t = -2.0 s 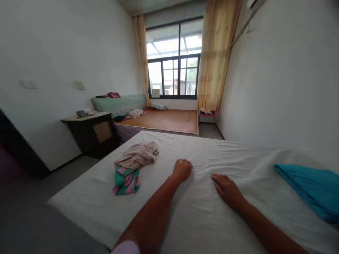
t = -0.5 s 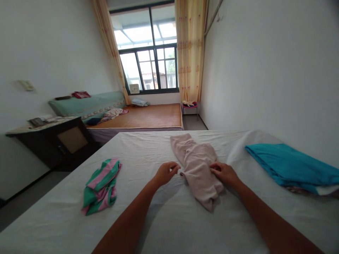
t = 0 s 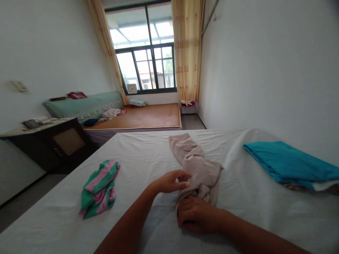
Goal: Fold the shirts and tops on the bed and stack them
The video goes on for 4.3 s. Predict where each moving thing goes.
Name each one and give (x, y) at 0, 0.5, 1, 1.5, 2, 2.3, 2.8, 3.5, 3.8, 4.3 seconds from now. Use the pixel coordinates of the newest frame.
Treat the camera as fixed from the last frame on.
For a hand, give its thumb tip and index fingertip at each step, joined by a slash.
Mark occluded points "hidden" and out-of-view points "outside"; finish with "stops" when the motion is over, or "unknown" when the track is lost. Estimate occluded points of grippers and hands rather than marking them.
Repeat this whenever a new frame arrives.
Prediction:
beige-pink T-shirt: (198, 173) (188, 169) (169, 181) (166, 178) (158, 178) (159, 179) (168, 173) (185, 175) (192, 175) (186, 183)
left hand: (189, 186)/(191, 177) (155, 159)/(156, 160) (157, 175)/(160, 170) (154, 168)/(155, 170) (124, 157)/(128, 150) (129, 159)/(132, 155) (122, 154)/(124, 147) (144, 130)/(143, 128) (160, 178)/(163, 174) (130, 197)/(137, 197)
right hand: (182, 231)/(180, 233) (217, 161)/(213, 162) (198, 169)/(197, 168) (187, 154)/(182, 149) (220, 143)/(216, 142) (197, 164)/(185, 154) (216, 161)/(214, 158) unknown

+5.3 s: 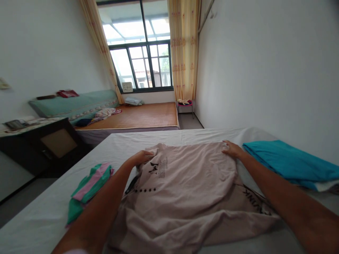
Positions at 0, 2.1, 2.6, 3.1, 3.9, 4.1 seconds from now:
beige-pink T-shirt: (191, 189) (191, 166) (190, 163) (195, 172) stops
left hand: (150, 159)/(154, 155) (154, 159)/(152, 162) (141, 181)/(136, 185) (123, 187)/(120, 189) (143, 157)/(144, 158) (144, 163)/(141, 168)
right hand: (223, 151)/(220, 144) (246, 153)/(245, 153) (243, 172)/(246, 160) (272, 187)/(263, 175) (231, 164)/(228, 163) (221, 171)/(217, 168)

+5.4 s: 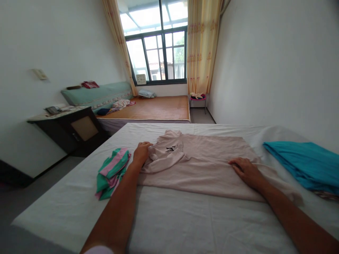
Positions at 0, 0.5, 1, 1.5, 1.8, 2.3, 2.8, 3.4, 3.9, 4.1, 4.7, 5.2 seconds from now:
left hand: (148, 149)/(154, 146) (151, 151)/(155, 147) (164, 157)/(166, 154) (155, 151)/(155, 152) (156, 155)/(153, 158) (147, 163)/(153, 155) (144, 178)/(150, 163) (147, 167)/(147, 161) (159, 158)/(157, 153) (159, 158)/(157, 152) (156, 139)/(156, 144) (173, 131)/(170, 128)
right hand: (233, 166)/(229, 164) (233, 166)/(229, 164) (240, 164)/(236, 161) (262, 162)/(261, 161) (259, 164)/(259, 161) (264, 159)/(260, 154) (262, 167)/(260, 160) (263, 163)/(262, 157) (241, 169)/(237, 160) (246, 167)/(243, 160) stops

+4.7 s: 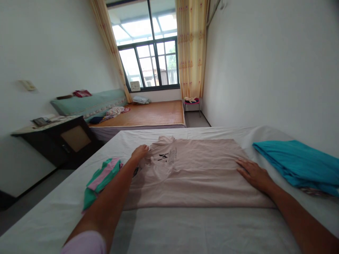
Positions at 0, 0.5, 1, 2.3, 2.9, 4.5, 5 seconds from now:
beige-pink T-shirt: (197, 171) (198, 171) (195, 178) (200, 180) (197, 180) (197, 180) (201, 175)
left hand: (149, 147)/(149, 151) (165, 137)/(163, 135) (149, 170)/(157, 166) (147, 169)/(150, 157) (152, 157)/(151, 150) (143, 153)/(144, 152) (138, 149)/(141, 147)
right hand: (238, 169)/(235, 162) (238, 168)/(235, 162) (244, 164)/(241, 157) (258, 164)/(256, 162) (214, 167)/(210, 162) (246, 155)/(248, 150) (248, 156)/(254, 152)

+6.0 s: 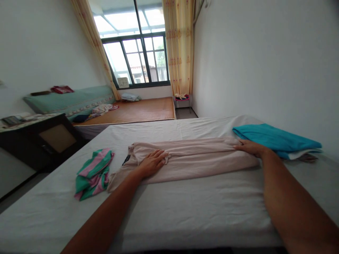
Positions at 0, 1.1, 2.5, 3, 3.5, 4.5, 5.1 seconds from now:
beige-pink T-shirt: (188, 159) (165, 162) (164, 161) (163, 163) (190, 157) (171, 163) (170, 159)
left hand: (164, 163)/(169, 154) (163, 161)/(168, 154) (164, 171)/(172, 170) (140, 152)/(146, 150) (134, 150)/(140, 147) (155, 150)/(157, 144) (156, 149)/(160, 146)
right hand: (233, 147)/(229, 145) (185, 137)/(184, 141) (196, 144)/(194, 137) (191, 149)/(191, 150) (207, 138)/(205, 134) (175, 145)/(175, 146) (161, 175)/(155, 171)

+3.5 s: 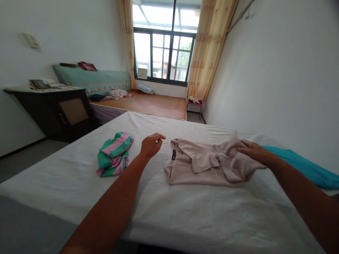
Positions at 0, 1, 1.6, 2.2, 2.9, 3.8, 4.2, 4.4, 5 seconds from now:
beige-pink T-shirt: (212, 162) (192, 163) (192, 159) (193, 161) (193, 161) (231, 161) (244, 153) (266, 158) (315, 169)
left hand: (160, 140)/(165, 139) (178, 146)/(179, 140) (178, 145)/(181, 143) (179, 147)/(181, 139) (182, 153)/(180, 147) (178, 151)/(179, 149) (178, 151)/(178, 148) (178, 151)/(178, 147) (179, 154)/(180, 148)
right hand: (237, 148)/(233, 143) (201, 146)/(198, 147) (183, 172)/(177, 166) (190, 159)/(183, 154) (203, 151)/(204, 147) (244, 153)/(239, 149) (258, 143)/(254, 141) unknown

